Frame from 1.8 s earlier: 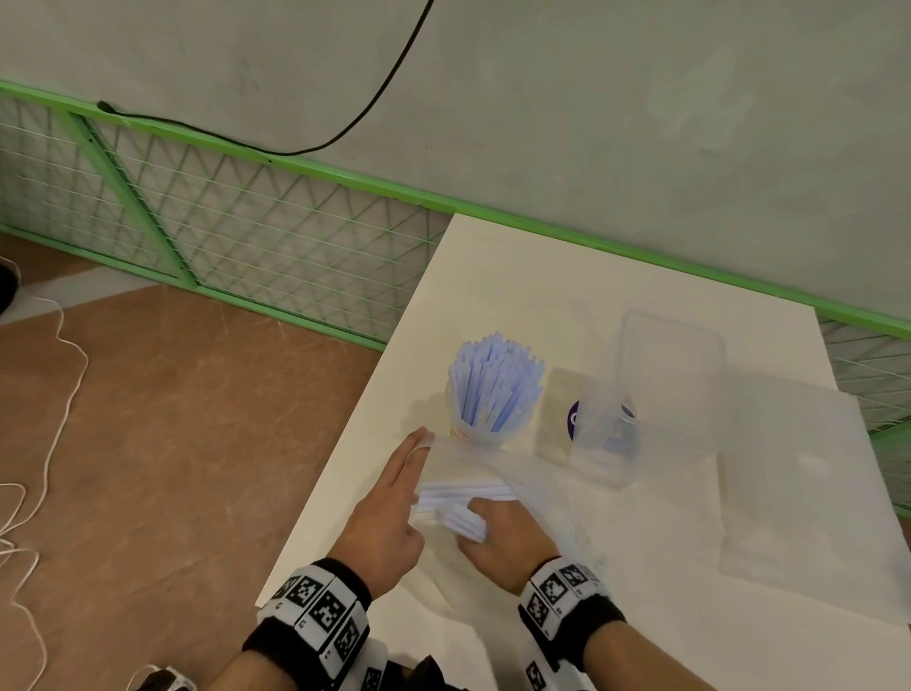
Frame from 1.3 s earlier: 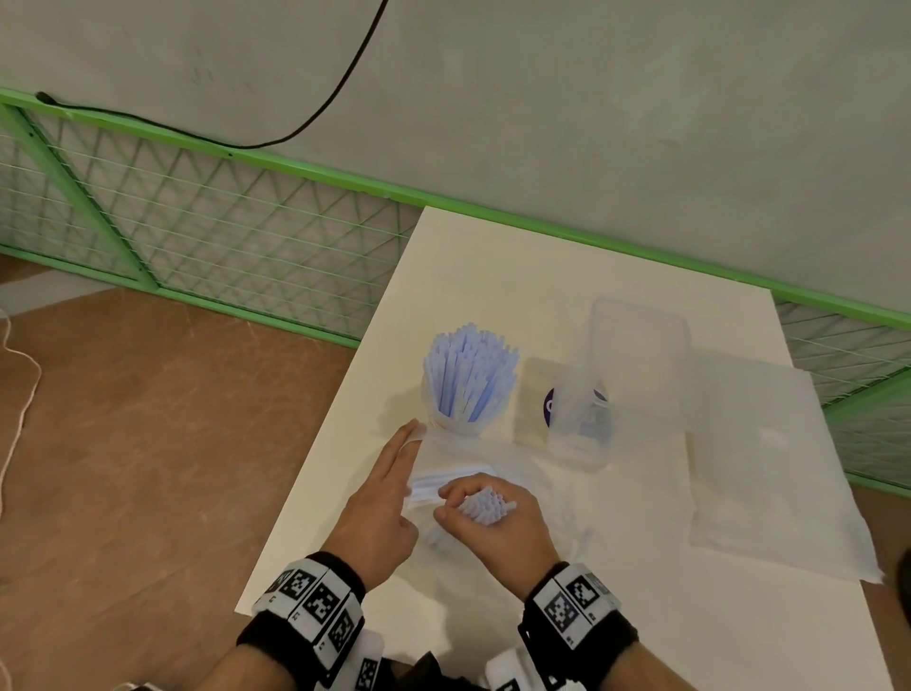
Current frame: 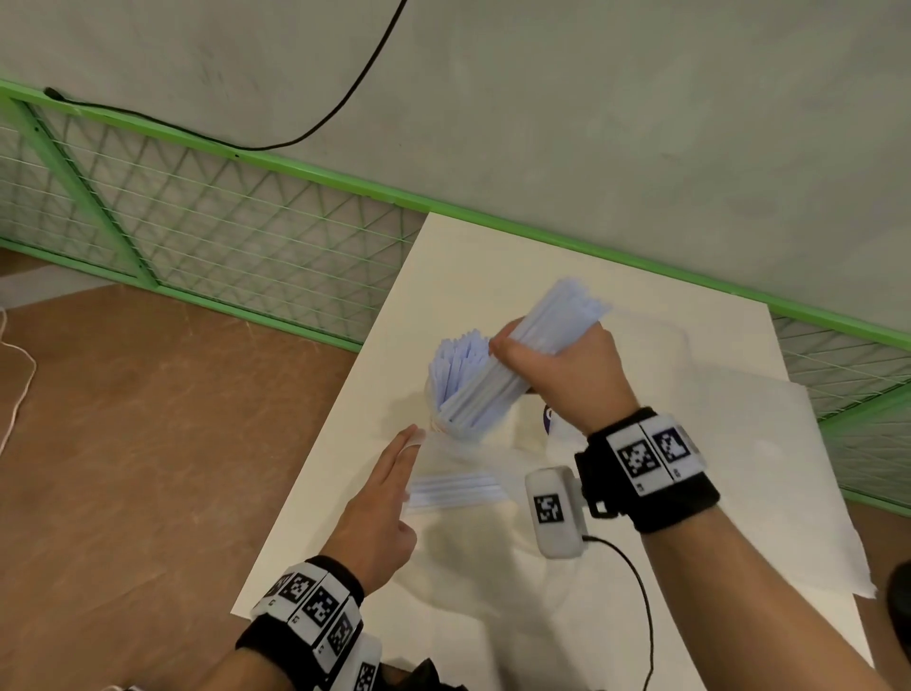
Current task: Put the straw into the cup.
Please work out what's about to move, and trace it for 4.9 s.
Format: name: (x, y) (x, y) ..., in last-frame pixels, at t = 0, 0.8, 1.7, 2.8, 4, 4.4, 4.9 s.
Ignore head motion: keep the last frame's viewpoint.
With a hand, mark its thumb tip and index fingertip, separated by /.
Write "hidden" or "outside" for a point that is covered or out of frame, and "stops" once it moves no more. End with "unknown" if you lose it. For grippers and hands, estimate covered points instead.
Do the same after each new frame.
bundle of blue wrapped straws: (455, 492) (455, 492) (455, 492) (455, 492) (464, 484) (428, 519) (517, 510)
thin clear plastic straw bag: (481, 524) (473, 526) (477, 529) (479, 536) (491, 514) (493, 508) (490, 505)
left hand: (397, 530)/(426, 437) (390, 529)/(422, 436) (388, 534)/(422, 440) (388, 534)/(420, 440) (393, 537)/(432, 438) (403, 536)/(445, 436) (404, 521)/(439, 435)
right hand: (499, 341)/(504, 348) (471, 400)/(485, 337) (465, 373)/(467, 313) (468, 421)/(456, 373) (440, 515)/(419, 511) (434, 517)/(429, 504) (477, 502)/(497, 498)

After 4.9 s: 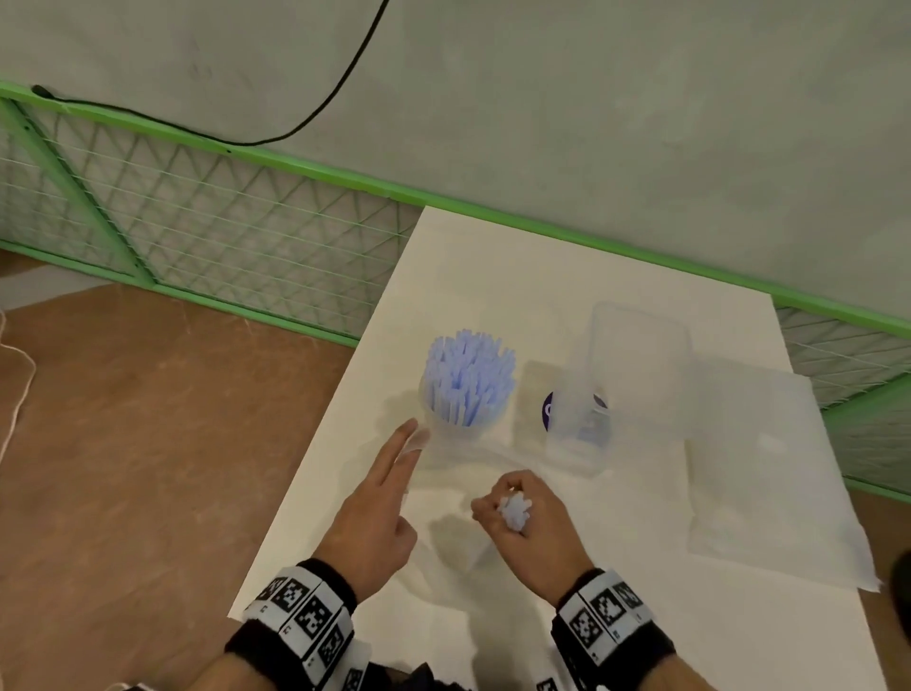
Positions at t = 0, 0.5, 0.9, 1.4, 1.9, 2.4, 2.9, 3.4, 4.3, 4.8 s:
bundle of blue wrapped straws: (514, 511) (591, 457) (564, 500) (595, 481) (558, 387) (507, 363) (498, 377) (490, 372) (475, 392) (468, 398)
thin clear plastic straw bag: (477, 520) (490, 537) stops
left hand: (399, 524)/(433, 436) (387, 555)/(431, 483) (425, 576)/(391, 584) (465, 529)/(476, 511) (493, 403)/(501, 352) (475, 373)/(496, 366) (473, 373)/(492, 368) (468, 369)/(494, 360) (453, 381)/(472, 357) (449, 385)/(478, 375)
right hand: (474, 504)/(494, 500) (553, 437)/(549, 451) (534, 492)/(543, 512) (566, 479)/(588, 506) (525, 384)/(535, 398) (486, 368)/(516, 386) (466, 384)/(485, 385) (461, 385)/(489, 390) (498, 385)/(492, 368) (487, 406)/(483, 406)

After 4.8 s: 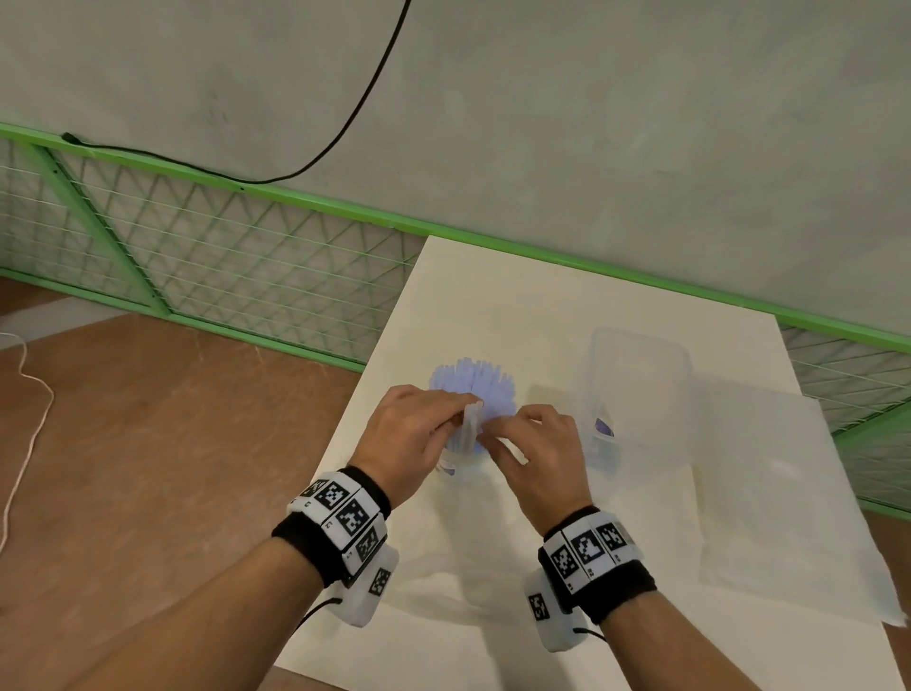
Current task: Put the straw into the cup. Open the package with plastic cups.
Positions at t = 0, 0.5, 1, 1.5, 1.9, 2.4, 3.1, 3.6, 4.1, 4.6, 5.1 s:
left hand: (449, 413)/(477, 403) (449, 438)/(471, 413) (470, 424)/(482, 407) (462, 427)/(471, 423) (466, 444)/(469, 420) (468, 430)/(474, 432) (446, 464)/(460, 411) (447, 484)/(466, 419) unknown
right hand: (488, 434)/(484, 433) (495, 448)/(482, 402) (490, 423)/(480, 403) (488, 420)/(477, 404) (492, 421)/(487, 409) (483, 426)/(479, 420) (500, 456)/(486, 427) (517, 471)/(487, 422) unknown

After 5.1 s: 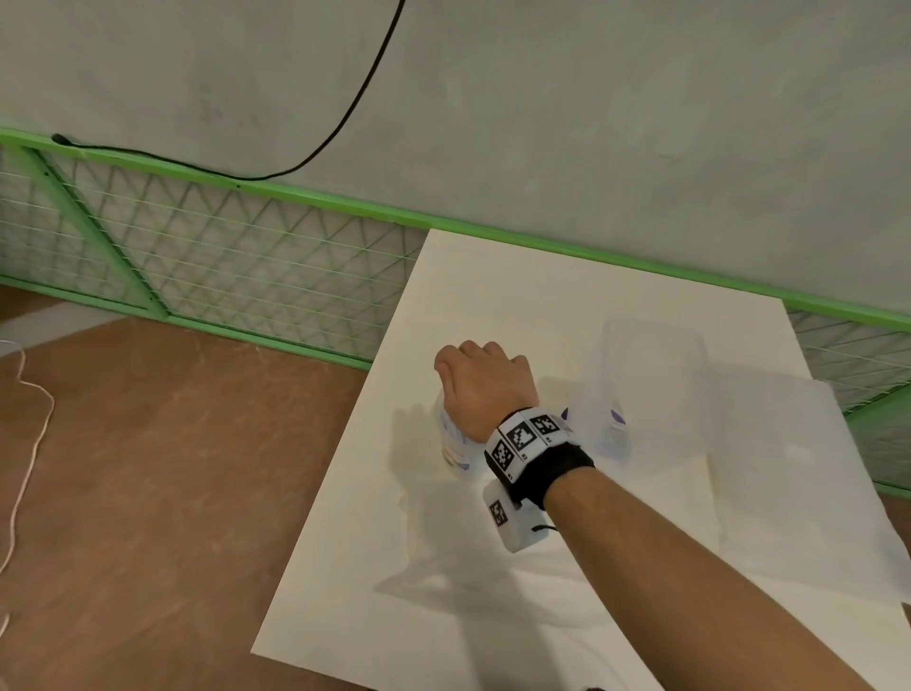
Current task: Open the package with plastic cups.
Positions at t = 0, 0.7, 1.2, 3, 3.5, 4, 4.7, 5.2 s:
thin clear plastic straw bag: (491, 563) (491, 563) hidden (677, 684) stops
translucent package of plastic cups: (800, 477) (800, 477) (800, 477) hidden hidden hidden (649, 498) (701, 532)

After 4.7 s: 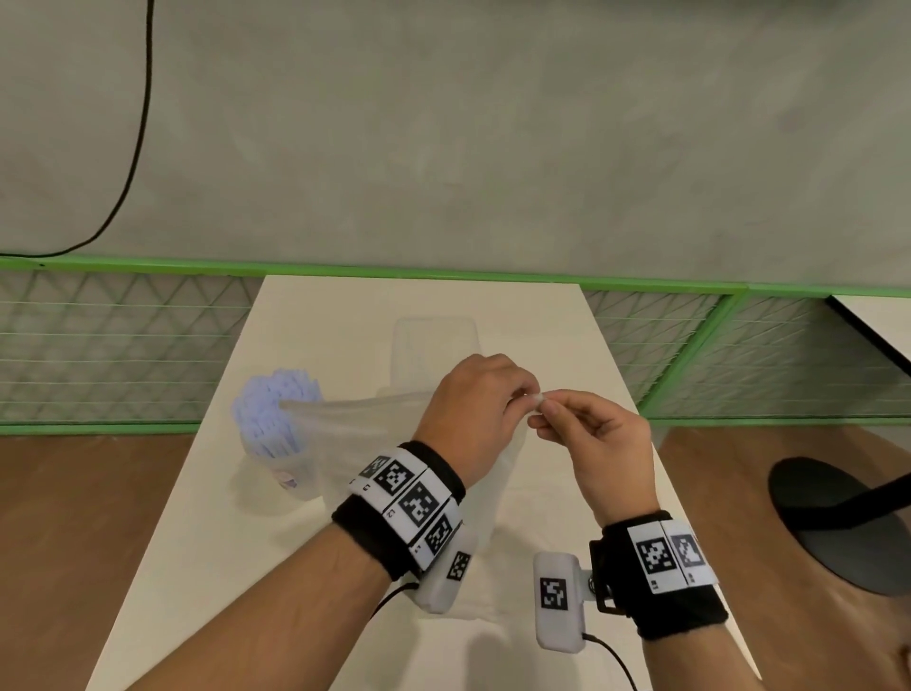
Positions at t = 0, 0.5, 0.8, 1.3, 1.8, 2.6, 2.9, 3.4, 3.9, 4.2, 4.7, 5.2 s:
translucent package of plastic cups: (391, 449) (436, 464) (418, 464) (414, 461) (420, 460) (431, 492) (433, 504) (425, 508) (422, 499) (422, 497) (421, 490) (420, 484)
left hand: (537, 395)/(535, 398) (421, 377)/(422, 384) (305, 384)/(305, 394) (367, 399)/(378, 408) (353, 437)/(374, 431) (391, 444)/(401, 423) (359, 455)/(384, 465) (369, 473)/(394, 472) (354, 475)/(363, 484) (364, 533)/(365, 487) (359, 508)/(354, 505) (389, 529)/(370, 506)
right hand: (547, 407)/(540, 401) (549, 386)/(542, 386) (546, 377)/(538, 378) (507, 376)/(497, 366) (478, 440)/(473, 430) (441, 435)/(432, 441) (442, 465)/(438, 470) (458, 458)/(443, 460) (492, 509)/(481, 464) (483, 498)/(485, 481) (470, 523)/(481, 473) (462, 493)/(470, 490)

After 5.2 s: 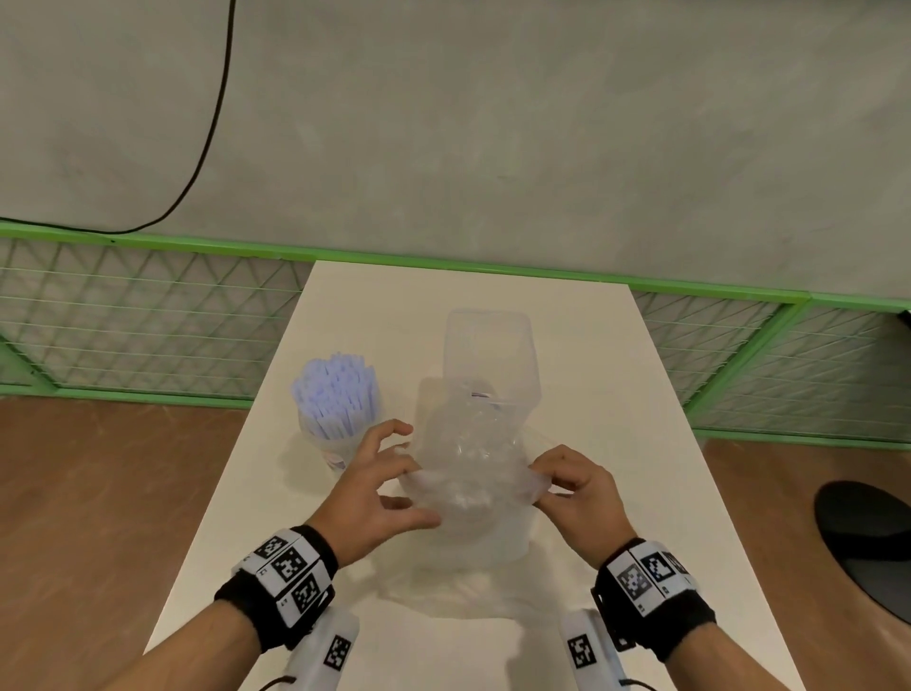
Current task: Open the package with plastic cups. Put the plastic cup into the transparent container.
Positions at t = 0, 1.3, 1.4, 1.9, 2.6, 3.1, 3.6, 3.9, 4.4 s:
translucent package of plastic cups: (474, 477) (473, 466) (473, 466) (467, 483) (471, 475) (465, 480) (468, 458) (439, 460) (430, 473)
left hand: (442, 519)/(425, 495) (452, 540)/(455, 533) (445, 524)/(436, 511) (443, 556)/(423, 458) (464, 547)/(439, 452) (454, 572)/(430, 465) (473, 533)/(432, 448) (439, 525)/(404, 458) (431, 518)/(402, 480)
right hand: (513, 490)/(525, 488) (505, 524)/(494, 531) (501, 525)/(513, 521) (488, 555)/(518, 478) (461, 543)/(490, 458) (459, 541)/(496, 451) (452, 523)/(489, 457) (416, 521)/(464, 458) (466, 517)/(497, 437)

